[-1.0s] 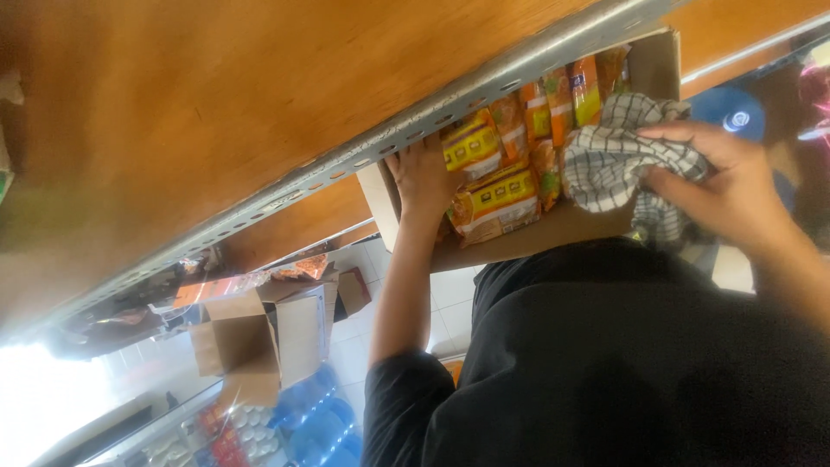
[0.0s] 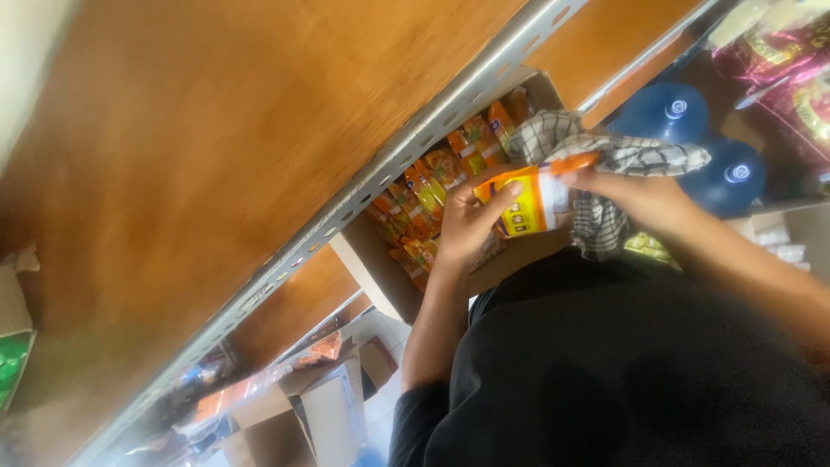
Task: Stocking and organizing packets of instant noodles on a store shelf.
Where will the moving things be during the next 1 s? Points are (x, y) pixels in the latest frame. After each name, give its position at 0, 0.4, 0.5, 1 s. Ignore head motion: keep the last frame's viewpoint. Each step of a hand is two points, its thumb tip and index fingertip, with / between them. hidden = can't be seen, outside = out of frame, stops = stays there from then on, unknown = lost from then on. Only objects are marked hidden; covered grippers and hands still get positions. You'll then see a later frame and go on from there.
orange and yellow noodle packet: (529, 198) (532, 165) (511, 162) (471, 133)
checkered cloth: (599, 175) (659, 105) (597, 160) (549, 162)
left hand: (515, 188)/(518, 174) (491, 169)/(515, 154) (485, 173)/(509, 150) (444, 177)/(463, 123)
right hand: (568, 176)/(564, 162) (616, 131)/(614, 113) (580, 167)/(576, 152) (526, 195)/(524, 171)

